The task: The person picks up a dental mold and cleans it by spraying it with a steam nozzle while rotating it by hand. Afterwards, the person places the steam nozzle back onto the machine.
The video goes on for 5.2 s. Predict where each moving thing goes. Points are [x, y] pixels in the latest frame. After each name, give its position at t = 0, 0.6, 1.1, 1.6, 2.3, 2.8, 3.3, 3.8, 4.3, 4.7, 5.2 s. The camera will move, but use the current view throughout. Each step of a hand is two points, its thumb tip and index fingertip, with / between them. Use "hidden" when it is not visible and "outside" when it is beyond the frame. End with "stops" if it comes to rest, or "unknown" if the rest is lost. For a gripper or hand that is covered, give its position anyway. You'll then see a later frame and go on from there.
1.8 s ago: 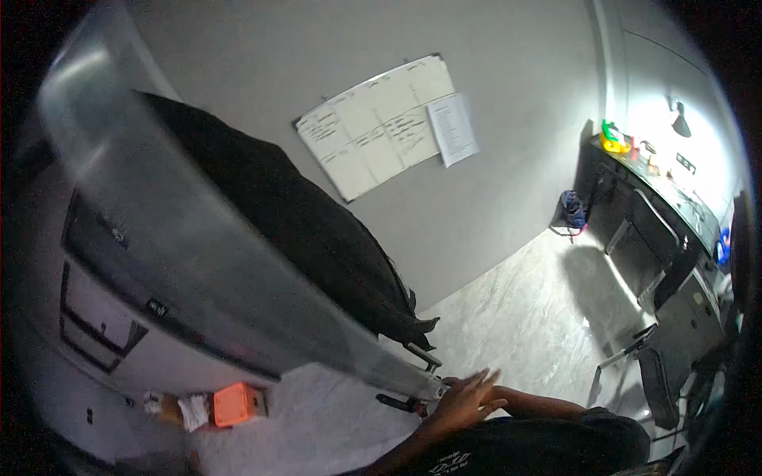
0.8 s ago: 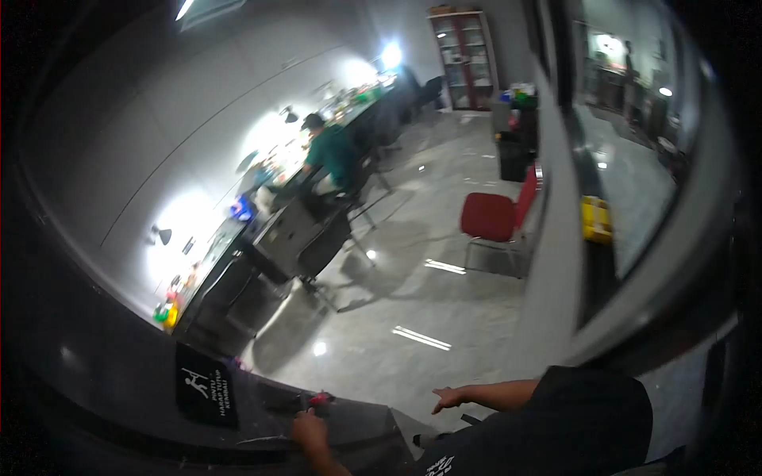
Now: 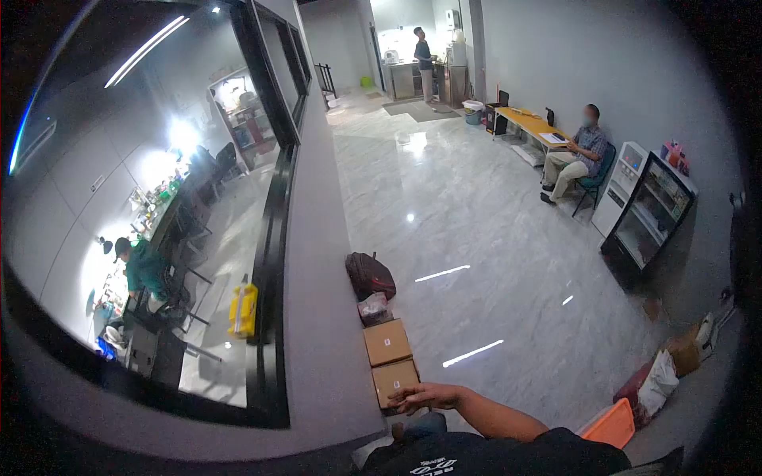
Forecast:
left hand: [239, 448]/[235, 458] [273, 356]/[266, 371] [337, 269]/[334, 285] unknown
right hand: [406, 397]/[389, 396] [417, 259]/[408, 266] [438, 216]/[436, 225] unknown

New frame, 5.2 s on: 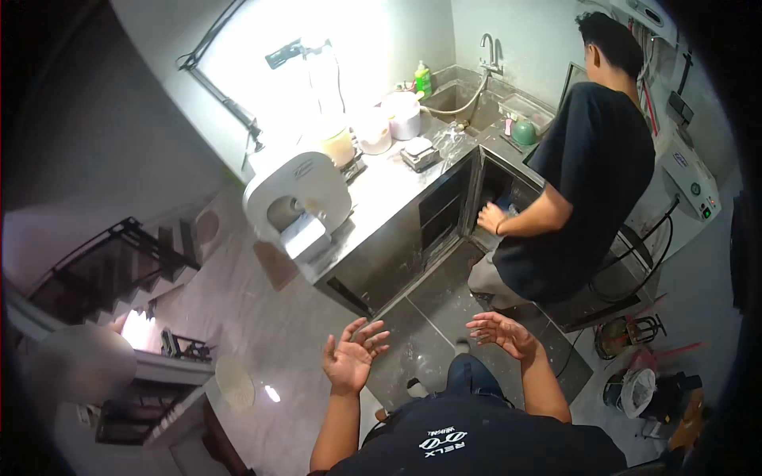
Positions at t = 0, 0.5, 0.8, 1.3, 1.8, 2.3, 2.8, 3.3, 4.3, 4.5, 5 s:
pale green mixing bowl: [524, 132] [524, 132] [524, 132] [524, 132] [524, 132] [524, 132] [522, 130] [530, 120] [473, 123] [489, 120] [524, 122]
dark green mixing bowl: hidden hidden hidden hidden hidden hidden hidden [516, 122] [521, 123] [530, 119] [550, 113]
left hand: [329, 332]/[363, 316] [379, 228]/[369, 219] [377, 224]/[365, 217] [378, 225]/[367, 219] [389, 227]/[369, 215] [396, 220]/[368, 205] [390, 220]/[360, 204] [391, 218]/[359, 204] [464, 120]/[465, 113] [479, 114]/[480, 107] [523, 132]/[530, 114]
right hand: [503, 319]/[474, 314] [439, 214]/[437, 216] [423, 204]/[424, 203] [405, 212]/[405, 207] [471, 202]/[471, 202] [513, 132]/[529, 132] [514, 130]/[533, 126] [524, 116]/[542, 115] [516, 127]/[534, 122] [524, 120]/[539, 120] [550, 113]/[557, 117]

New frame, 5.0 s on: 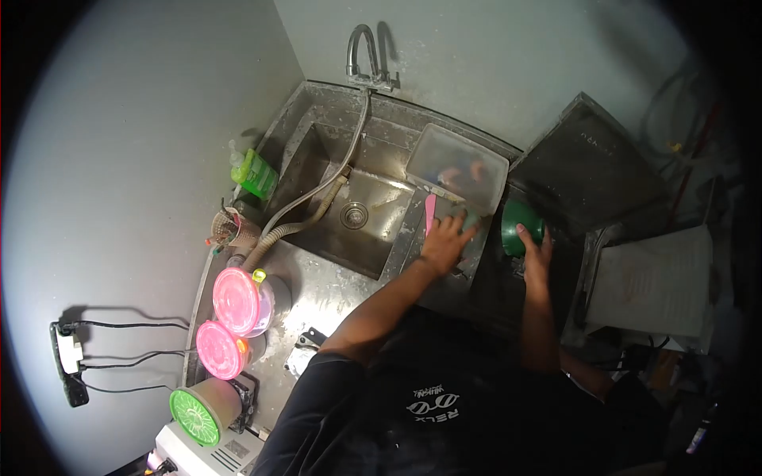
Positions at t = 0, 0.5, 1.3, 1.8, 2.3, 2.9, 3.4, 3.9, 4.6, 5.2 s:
dark green mixing bowl: [520, 227] [465, 223] [340, 305] [335, 312] [335, 312] [335, 312] [335, 312] [321, 340] [305, 390] [306, 396]
metal dental flask with white plaster: [306, 353] [306, 353] [305, 364] [306, 366] [302, 398] [293, 426] stops
blue impression tray: hidden hidden hidden hidden [476, 164] [455, 159] [443, 168] [353, 255] [328, 340] [328, 340]
blue impression tray: hidden hidden hidden hidden hidden [457, 162] [445, 174] [340, 258] [320, 303] [325, 305]
pale pink dental mold: [450, 176] [450, 176] [450, 176] [450, 176] [450, 176] [456, 172] [450, 179] [399, 246] [322, 343] [322, 346]
orange-pink dental mold: [476, 170] [476, 170] [476, 170] [476, 170] [469, 166] [461, 162] [448, 177] [402, 224] [330, 299] [334, 295]
left hand: [465, 256]/[476, 217] [444, 248]/[429, 221] [310, 327]/[290, 327] [318, 356]/[292, 353] [308, 385]/[281, 387] [292, 363]/[267, 359] [319, 328]/[297, 323] [314, 357]/[301, 347] [307, 406]/[298, 403] [302, 407]/[292, 406]
right hand: [519, 224]/[528, 216] [488, 199]/[463, 202] [352, 287]/[347, 281] [362, 268]/[363, 255] [472, 178]/[465, 149] [450, 172]/[451, 155] [435, 172]/[442, 162] [341, 271]/[331, 248] [336, 310]/[314, 292] [332, 345]/[310, 339]

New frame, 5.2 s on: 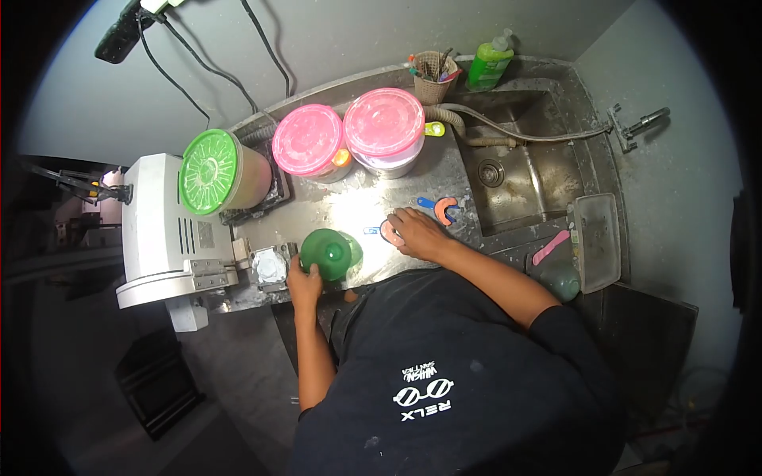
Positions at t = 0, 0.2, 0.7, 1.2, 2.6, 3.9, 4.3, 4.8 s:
pale pink dental mold: [391, 232] [391, 231] [471, 215] [444, 235] [382, 241] [393, 225] stops
orange-pink dental mold: [445, 211] [445, 211] [445, 211] [445, 211] [509, 226] [522, 236] [522, 257] [461, 326]
left hand: [312, 260]/[302, 250] [311, 260]/[293, 250] [416, 220]/[414, 202] [435, 235]/[434, 219] [393, 239]/[387, 223] [393, 229]/[391, 219] [396, 227]/[387, 216] [425, 286]/[432, 271]
right hand: [400, 241]/[391, 217] [401, 241]/[392, 215] [513, 206]/[456, 196] [479, 229]/[448, 236] [560, 224]/[489, 206] [560, 258]/[508, 210] [557, 279]/[513, 233] [491, 343]/[458, 314]

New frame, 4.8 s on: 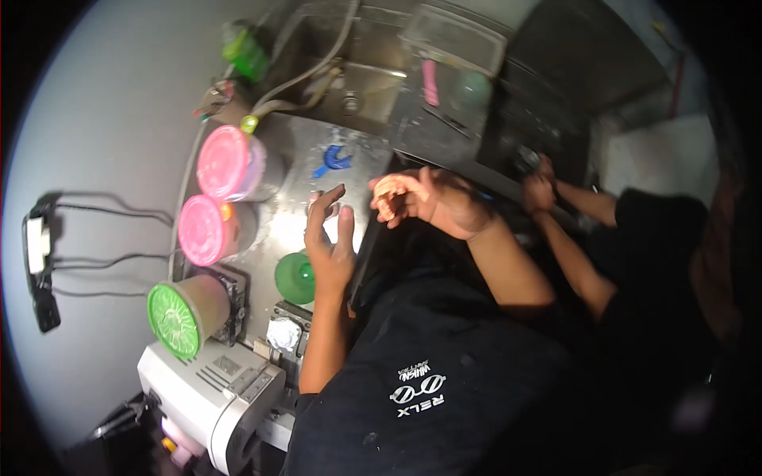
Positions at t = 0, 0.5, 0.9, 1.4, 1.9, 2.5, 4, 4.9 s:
orange-pink dental mold: [396, 190] [493, 315] [520, 315] [545, 266] [579, 221] [571, 216] [596, 231] [581, 227]
white steam nozzle: hidden hidden [662, 232] [662, 232] [659, 227] [686, 285] [655, 271] [656, 278]
left hand: [348, 205]/[343, 191] [481, 307]/[484, 302] [517, 308]/[523, 311] [544, 260]/[549, 258] [577, 220]/[579, 220] [568, 222]/[572, 225] [595, 238]/[598, 234] [579, 234]/[582, 234]
right hand: [427, 167]/[380, 185] [530, 304]/[483, 311] [572, 336]/[556, 332] [658, 238]/[654, 230] [649, 221]/[649, 219] [685, 287]/[683, 278] [638, 263]/[643, 258] [642, 269]/[647, 265]

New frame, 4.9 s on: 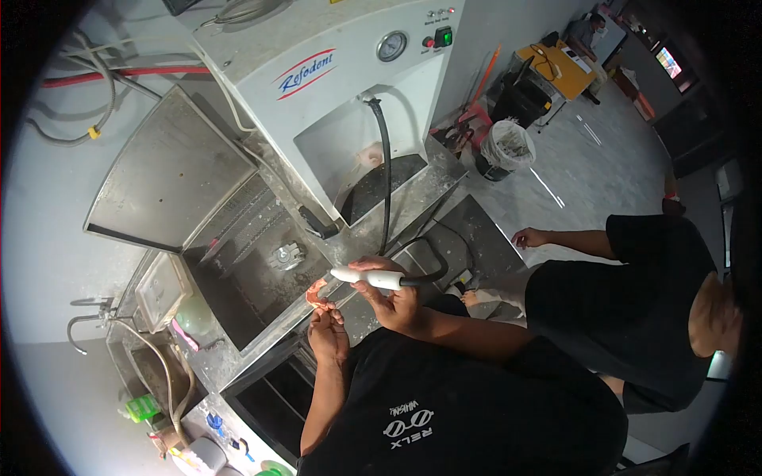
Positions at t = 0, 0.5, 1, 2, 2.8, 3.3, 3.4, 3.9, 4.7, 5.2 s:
orange-pink dental mold: [318, 295] [324, 297] [327, 297] [331, 293] [326, 293] [315, 301] [313, 302] [309, 304] [302, 305] [301, 303]
white steam nozzle: [369, 277] [373, 279] [383, 282] [388, 273] [366, 287] [345, 297] [342, 299] [334, 301] [329, 295] [327, 296]
left hand: [322, 304]/[324, 298] [324, 305]/[327, 300] [327, 305]/[331, 300] [333, 303]/[337, 296] [326, 301]/[334, 293] [317, 309]/[325, 301] [315, 310]/[323, 302] [310, 313]/[317, 302] [304, 313]/[310, 301] [302, 311]/[309, 300]
right hand: [358, 282]/[359, 265] [362, 285]/[364, 268] [371, 289]/[371, 273] [377, 278]/[380, 263] [365, 286]/[363, 271] [347, 296]/[344, 278] [345, 297]/[342, 279] [341, 297]/[335, 281] [335, 290]/[332, 275] [333, 290]/[329, 276]

